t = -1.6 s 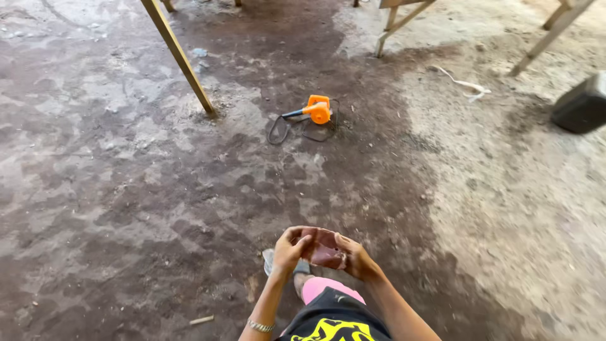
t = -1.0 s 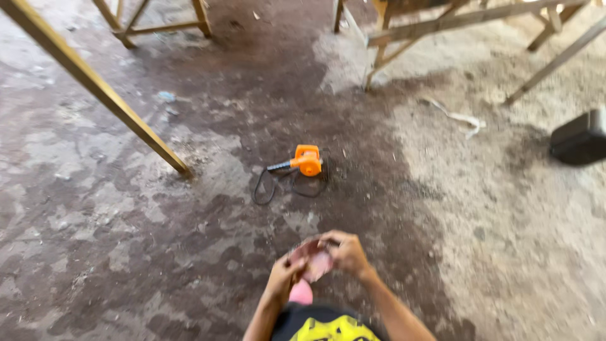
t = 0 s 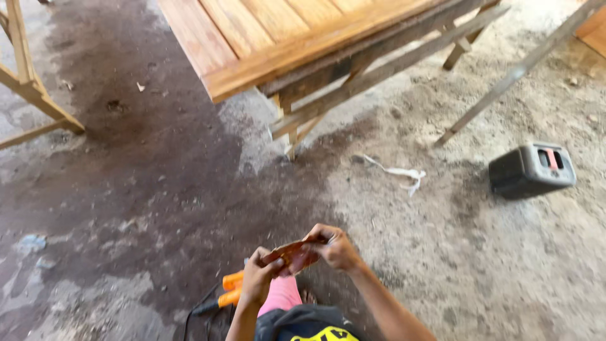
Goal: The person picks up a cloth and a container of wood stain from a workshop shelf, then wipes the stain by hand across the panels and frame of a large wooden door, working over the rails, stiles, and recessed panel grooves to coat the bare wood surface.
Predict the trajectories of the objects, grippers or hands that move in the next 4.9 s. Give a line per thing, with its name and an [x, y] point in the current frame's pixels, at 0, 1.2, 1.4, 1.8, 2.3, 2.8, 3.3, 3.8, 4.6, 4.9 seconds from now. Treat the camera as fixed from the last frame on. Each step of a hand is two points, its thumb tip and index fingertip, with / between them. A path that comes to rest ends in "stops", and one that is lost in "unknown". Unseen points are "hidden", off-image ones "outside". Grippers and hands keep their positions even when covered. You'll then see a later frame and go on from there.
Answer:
folded piece of reddish sandpaper with pale backing: [293, 257] [232, 60] [226, 75] [188, 33] [206, 25] [199, 13] [256, 77] [242, 62] [250, 75] [233, 103]
left hand: [281, 258]/[273, 257] [234, 60]/[223, 54] [234, 76]/[220, 65] [202, 33]/[190, 26] [214, 32]/[206, 19] [213, 11]/[203, 5] [257, 84]/[261, 68] [256, 65]/[247, 57] [265, 78]/[254, 71] [250, 102]/[235, 97]
right hand: [306, 244]/[307, 242] [294, 51]/[291, 54] [284, 43]/[284, 44] [285, 62]/[286, 62] [304, 86]/[307, 86] [305, 82]/[307, 83] stops

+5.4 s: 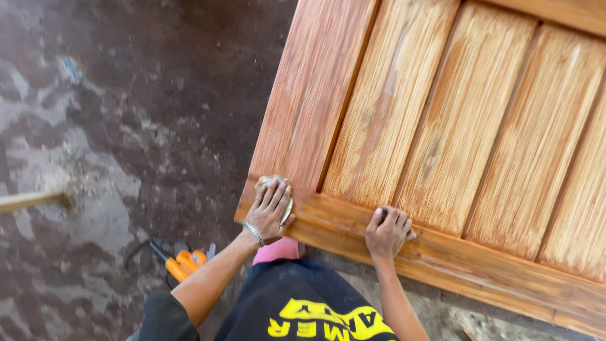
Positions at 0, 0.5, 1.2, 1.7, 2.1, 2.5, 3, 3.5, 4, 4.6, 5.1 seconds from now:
folded piece of reddish sandpaper with pale backing: [275, 195] outside [279, 127] [383, 246] [224, 202] [262, 323] [256, 297] [267, 282] [364, 260] [420, 292] [461, 290]
left hand: [295, 210]/[288, 182] outside [299, 147]/[291, 119] [382, 270]/[398, 250] [223, 208]/[222, 191] [262, 304]/[265, 309] [261, 280]/[266, 280] [267, 273]/[270, 269] [256, 163]/[251, 150] [293, 157]/[282, 131] [288, 158]/[279, 134]
right hand: [379, 210]/[386, 209] [380, 221]/[385, 219] [379, 225]/[385, 224] [427, 258]/[409, 249] [390, 325]/[383, 317] [268, 338]/[264, 279] [263, 311]/[264, 272] [284, 289]/[278, 272] [350, 248]/[380, 248] [384, 271]/[413, 271] [448, 268]/[457, 276]

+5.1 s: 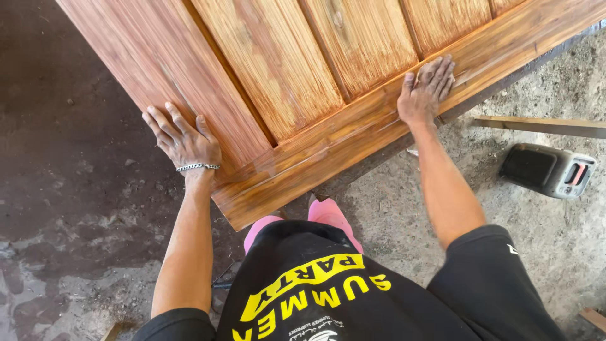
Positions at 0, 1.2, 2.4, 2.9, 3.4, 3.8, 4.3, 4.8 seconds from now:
folded piece of reddish sandpaper with pale backing: [431, 76] [524, 61] [431, 114] [556, 43] [559, 48] outside outside outside
left hand: [199, 117]/[165, 105] [228, 163]/[197, 173] [340, 153]/[318, 142] [491, 123]/[484, 94] [531, 47]/[528, 20] [432, 104]/[405, 99] [443, 98]/[416, 90] [448, 96]/[420, 89]
right hand: [406, 69]/[420, 69] [509, 55]/[539, 37] [415, 137]/[421, 103] [520, 61]/[552, 26] [547, 55]/[570, 20] outside outside outside

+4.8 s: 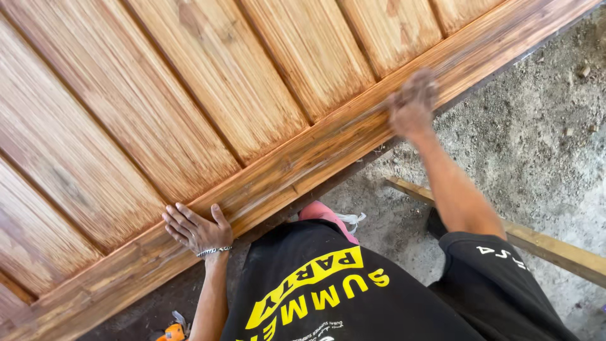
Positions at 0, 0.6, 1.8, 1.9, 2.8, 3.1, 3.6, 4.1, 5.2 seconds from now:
folded piece of reddish sandpaper with pale backing: [415, 92] [332, 129] [367, 81] [349, 88] [322, 114] [330, 106] [330, 110] [327, 116] [320, 132]
right hand: [391, 88]/[414, 63] [308, 145]/[310, 119] [371, 102]/[365, 75] [360, 104]/[347, 92] [336, 120]/[322, 116] [339, 118]/[329, 116] [343, 123]/[327, 118] [345, 123]/[331, 117] [344, 138]/[325, 132]

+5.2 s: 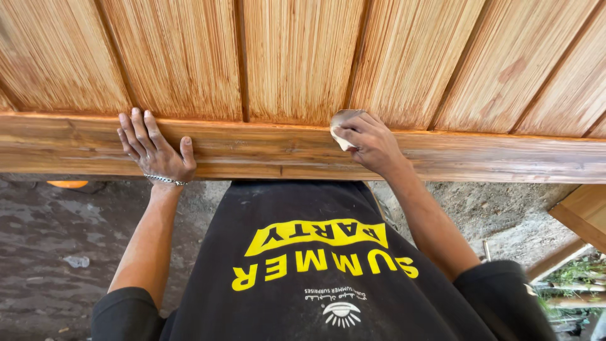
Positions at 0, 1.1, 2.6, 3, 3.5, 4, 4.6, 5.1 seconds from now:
folded piece of reddish sandpaper with pale backing: [345, 129] [359, 128] [493, 150] [413, 154] [406, 171] [343, 162] [560, 168] [578, 170]
left hand: [186, 135]/[145, 112] [186, 137]/[145, 115] [268, 139]/[258, 110] [352, 144]/[363, 125] [218, 136]/[217, 120] [274, 166]/[261, 136] [396, 156]/[405, 134] [304, 143]/[279, 127]
right hand: [360, 152]/[350, 135] [360, 158]/[360, 136] [464, 150]/[472, 138] [389, 143]/[422, 138] [385, 167]/[402, 146] [318, 164]/[352, 152] [549, 155]/[588, 157] [559, 162]/[587, 161]

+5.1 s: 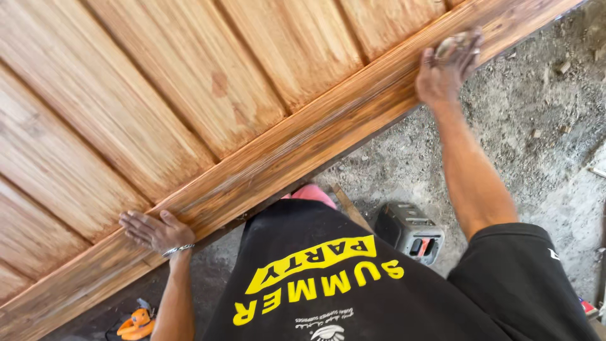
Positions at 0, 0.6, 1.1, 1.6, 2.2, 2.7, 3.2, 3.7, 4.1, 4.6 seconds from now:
folded piece of reddish sandpaper with pale backing: [454, 49] [277, 162] outside outside [475, 41] outside outside outside outside outside
left hand: [161, 212]/[126, 215] [194, 197]/[161, 196] [360, 105]/[335, 81] [361, 95]/[337, 72] [350, 92]/[337, 72] [356, 83]/[332, 64] [398, 41]/[360, 26] [392, 42]/[362, 25] [395, 44]/[363, 28] [396, 45]/[364, 32]
right hand: [427, 57]/[455, 35] [271, 180]/[264, 163] outside [526, 4]/outside [442, 52]/[483, 14] outside outside outside outside outside

